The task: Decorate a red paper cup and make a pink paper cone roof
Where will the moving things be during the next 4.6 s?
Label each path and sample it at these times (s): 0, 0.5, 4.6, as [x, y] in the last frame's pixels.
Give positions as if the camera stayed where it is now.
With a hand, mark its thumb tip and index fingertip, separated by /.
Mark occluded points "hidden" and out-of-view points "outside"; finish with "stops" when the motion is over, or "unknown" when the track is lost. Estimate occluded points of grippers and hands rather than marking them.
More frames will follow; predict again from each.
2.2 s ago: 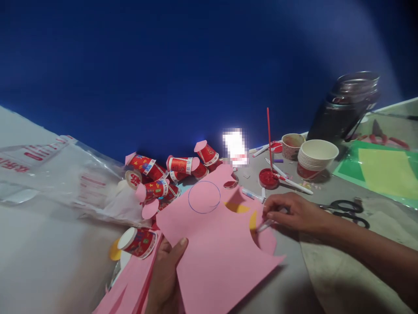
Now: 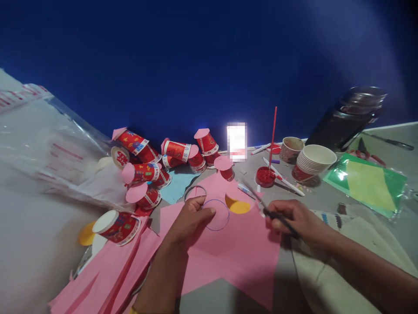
pink paper sheet with blue circle: [230, 244] [227, 252] [238, 257]
black-handled scissors: [269, 214] [257, 217] [253, 233]
left hand: [218, 210]/[215, 208] [218, 217]/[221, 213] [225, 224]/[219, 226]
right hand: [267, 222]/[276, 224] [258, 228]/[267, 236] [264, 253]/[268, 254]

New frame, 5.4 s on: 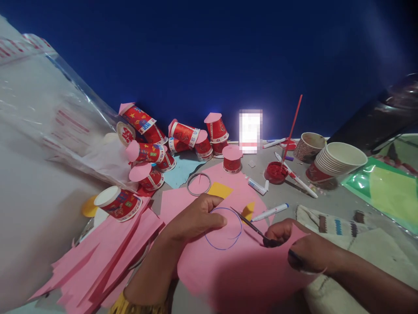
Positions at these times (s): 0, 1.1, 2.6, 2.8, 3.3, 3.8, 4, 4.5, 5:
pink paper sheet with blue circle: [236, 260] [238, 265] [237, 276] [237, 276] [239, 282] [239, 284] [239, 286] [240, 288] [239, 282]
black-handled scissors: [263, 236] [266, 238] [271, 242] [271, 242] [273, 246] [275, 248] [275, 249] [278, 250] [278, 245]
left hand: [228, 224]/[224, 221] [227, 231]/[223, 226] [236, 243]/[232, 237] [235, 242]/[233, 238] [235, 248]/[230, 242] [236, 249]/[232, 244] [236, 250]/[231, 245] [236, 250]/[231, 245] [239, 240]/[218, 229]
right hand: [282, 256]/[279, 254] [280, 259]/[283, 257] [281, 263]/[283, 266] [281, 263]/[283, 266] [282, 270]/[288, 269] [282, 270]/[292, 268] [283, 271]/[292, 268] [285, 275]/[296, 266] [288, 272]/[297, 263]

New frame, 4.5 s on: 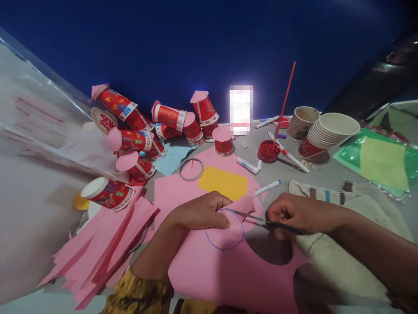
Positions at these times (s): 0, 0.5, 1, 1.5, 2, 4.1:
pink paper sheet with blue circle: [231, 259] [230, 254] [230, 259] [230, 267] [228, 259] [249, 197]
black-handled scissors: [268, 223] [268, 219] [269, 222] [271, 225] [269, 206] [295, 171]
left hand: [227, 227]/[222, 223] [229, 218]/[209, 210] [227, 223]/[210, 213] [230, 229]/[214, 218] [229, 222]/[214, 219] unknown
right hand: [273, 244]/[285, 236] [276, 241]/[286, 233] [278, 242]/[288, 236] [278, 244]/[289, 239] [279, 223]/[281, 223] [279, 190]/[272, 165]

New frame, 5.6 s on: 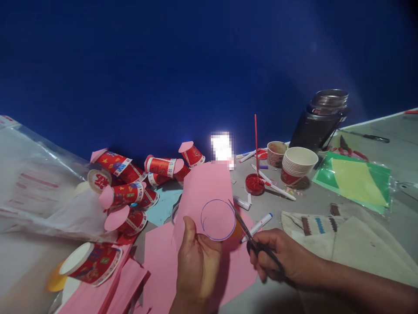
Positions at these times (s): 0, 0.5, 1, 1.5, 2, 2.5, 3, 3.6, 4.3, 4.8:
left hand: [187, 218]/[196, 197] [207, 217]/[206, 221] [213, 216]/[216, 221] [215, 217]/[217, 217] [215, 217]/[218, 217] [212, 219]/[210, 223] [206, 217]/[205, 231] [209, 217]/[211, 226] [212, 220]/[212, 227] [211, 219]/[213, 224]
right hand: [251, 263]/[256, 266] [249, 261]/[258, 268] [249, 257]/[260, 266] [250, 260]/[261, 265] [252, 262]/[262, 265] [256, 268]/[265, 268] [255, 269]/[266, 271] [255, 265]/[266, 273] [253, 267]/[266, 273] [256, 268]/[269, 275]

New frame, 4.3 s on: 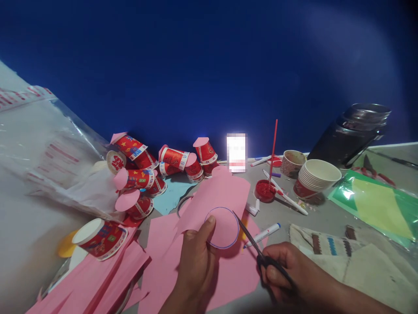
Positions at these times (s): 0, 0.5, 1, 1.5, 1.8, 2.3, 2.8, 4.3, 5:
pink paper sheet with blue circle: [218, 204] [219, 206] [221, 207] [221, 207] [221, 208] [223, 211] [223, 212] [230, 227] [231, 234]
black-handled scissors: [261, 254] [261, 255] [262, 256] [262, 256] [262, 257] [263, 259] [263, 261] [263, 268] [264, 271]
left hand: [222, 219]/[219, 226] [221, 218]/[221, 223] [224, 218]/[224, 225] [223, 219]/[221, 234] [222, 220]/[219, 235] [219, 221]/[217, 239] [218, 222]/[210, 243] [219, 227]/[214, 233] [219, 233]/[214, 231]
right hand: [258, 275]/[268, 283] [262, 276]/[272, 286] [265, 277]/[271, 288] [266, 276]/[273, 289] [264, 278]/[272, 290] [267, 278]/[274, 291] [265, 283]/[276, 292] [265, 297]/[279, 297] [268, 299]/[280, 302]

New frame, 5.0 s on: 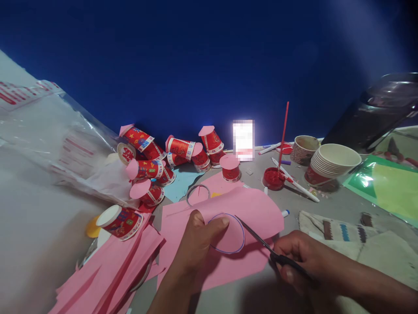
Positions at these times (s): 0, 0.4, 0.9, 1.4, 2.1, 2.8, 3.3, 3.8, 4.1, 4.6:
pink paper sheet with blue circle: [239, 218] [239, 220] [241, 223] [237, 222] [240, 229] [240, 229] [239, 228] stops
black-handled scissors: [272, 252] [273, 253] [274, 254] [276, 253] [278, 256] [277, 256] [278, 258] [279, 258] [280, 260] [281, 262]
left hand: [227, 217]/[222, 215] [230, 220]/[223, 218] [232, 224]/[223, 223] [227, 223]/[208, 225] [231, 229]/[218, 224] [232, 229]/[219, 223] [231, 229]/[217, 222] [233, 231]/[218, 224] [235, 235]/[220, 224] [240, 242]/[228, 237]
right hand: [275, 277]/[287, 279] [275, 278]/[288, 285] [277, 278]/[294, 283] [286, 275]/[301, 290] [290, 277]/[301, 291] [287, 281]/[302, 287] [286, 283]/[300, 288] [284, 283]/[297, 290] [283, 283]/[298, 291] [284, 283]/[299, 295]

